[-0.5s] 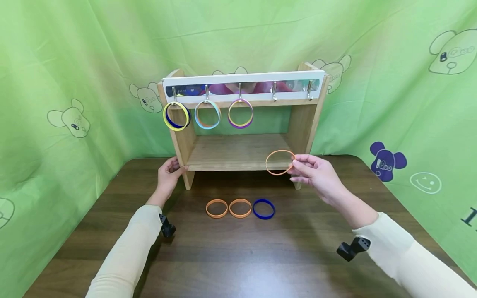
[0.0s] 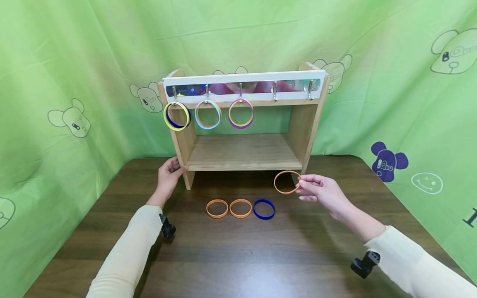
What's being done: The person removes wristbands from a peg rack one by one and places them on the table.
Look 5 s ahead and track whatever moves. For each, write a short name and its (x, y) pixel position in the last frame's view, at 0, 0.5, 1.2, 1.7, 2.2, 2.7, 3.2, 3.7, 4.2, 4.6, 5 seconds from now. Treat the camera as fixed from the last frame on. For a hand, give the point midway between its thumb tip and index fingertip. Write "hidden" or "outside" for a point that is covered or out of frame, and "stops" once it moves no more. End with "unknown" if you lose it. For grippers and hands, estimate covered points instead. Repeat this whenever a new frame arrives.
orange wristband: (288, 182) (290, 197) (289, 206) (289, 208) stops
right hand: (310, 181) (311, 195) (311, 204) (310, 207) (309, 208) (310, 209) (310, 208) (308, 195) (294, 174) (280, 158) (271, 141)

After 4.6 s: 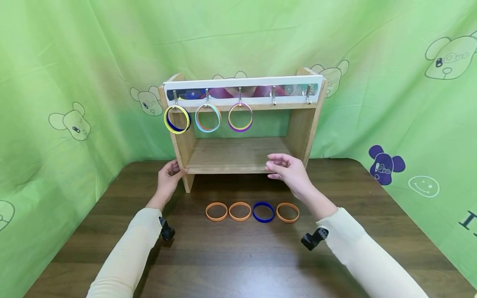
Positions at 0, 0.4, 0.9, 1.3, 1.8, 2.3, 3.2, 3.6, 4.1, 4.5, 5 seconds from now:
purple wristband: (240, 118) (240, 118) (240, 118) (240, 118) (240, 118) (242, 118) (248, 112) (258, 124) (274, 143) (283, 158) (295, 171)
right hand: (279, 161) (270, 144) (261, 132) (261, 128) (260, 127) (263, 126) (271, 121) (283, 131) (296, 150) (305, 163) (319, 175)

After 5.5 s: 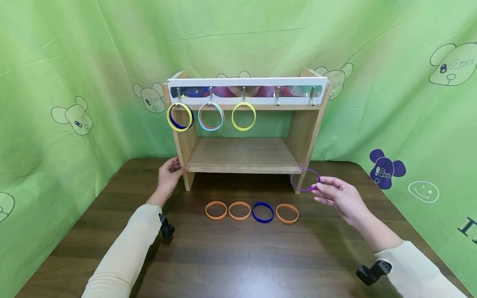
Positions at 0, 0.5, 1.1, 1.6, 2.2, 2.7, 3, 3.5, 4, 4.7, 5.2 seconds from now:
purple wristband: (305, 180) (309, 194) (315, 205) (314, 211) (313, 211) stops
right hand: (329, 183) (332, 195) (338, 206) (335, 212) (333, 214) (335, 214) (334, 215) (332, 208) (320, 195) (297, 180) (282, 165)

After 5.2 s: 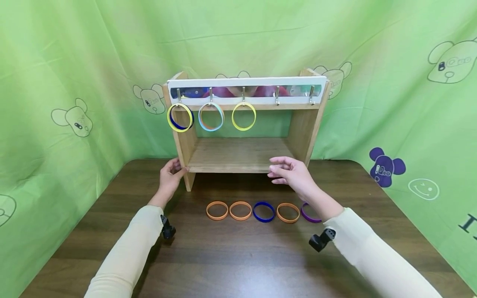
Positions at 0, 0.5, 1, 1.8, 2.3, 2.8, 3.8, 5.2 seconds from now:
yellow wristband: (244, 117) (244, 117) (244, 117) (243, 117) (245, 115) (249, 110) (233, 158) (215, 221)
right hand: (282, 165) (271, 144) (264, 130) (262, 125) (265, 121) (270, 118) (256, 162) (238, 217)

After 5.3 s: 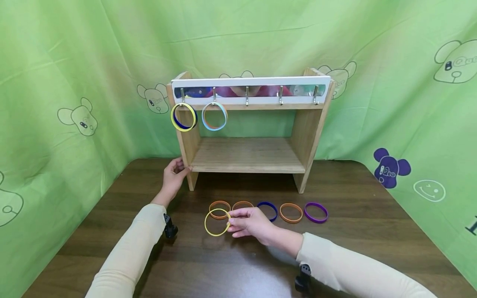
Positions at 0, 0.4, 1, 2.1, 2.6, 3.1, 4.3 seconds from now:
yellow wristband: (218, 222) (216, 228) stops
right hand: (241, 219) (239, 224) (239, 227) (238, 227) (238, 227) (239, 225) (237, 160)

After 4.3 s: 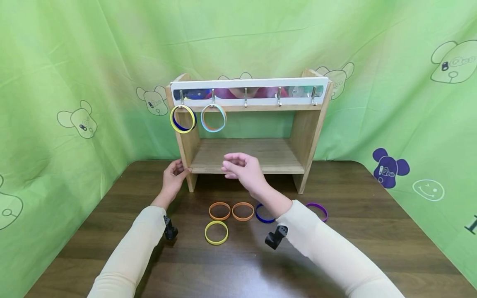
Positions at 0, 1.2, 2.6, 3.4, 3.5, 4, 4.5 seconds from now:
light blue wristband: (213, 118) (213, 118) (211, 115) (216, 128) (218, 133) (231, 158) (236, 181)
right hand: (236, 161) (233, 127) (232, 122) (240, 132) (242, 136) (254, 159) (260, 180)

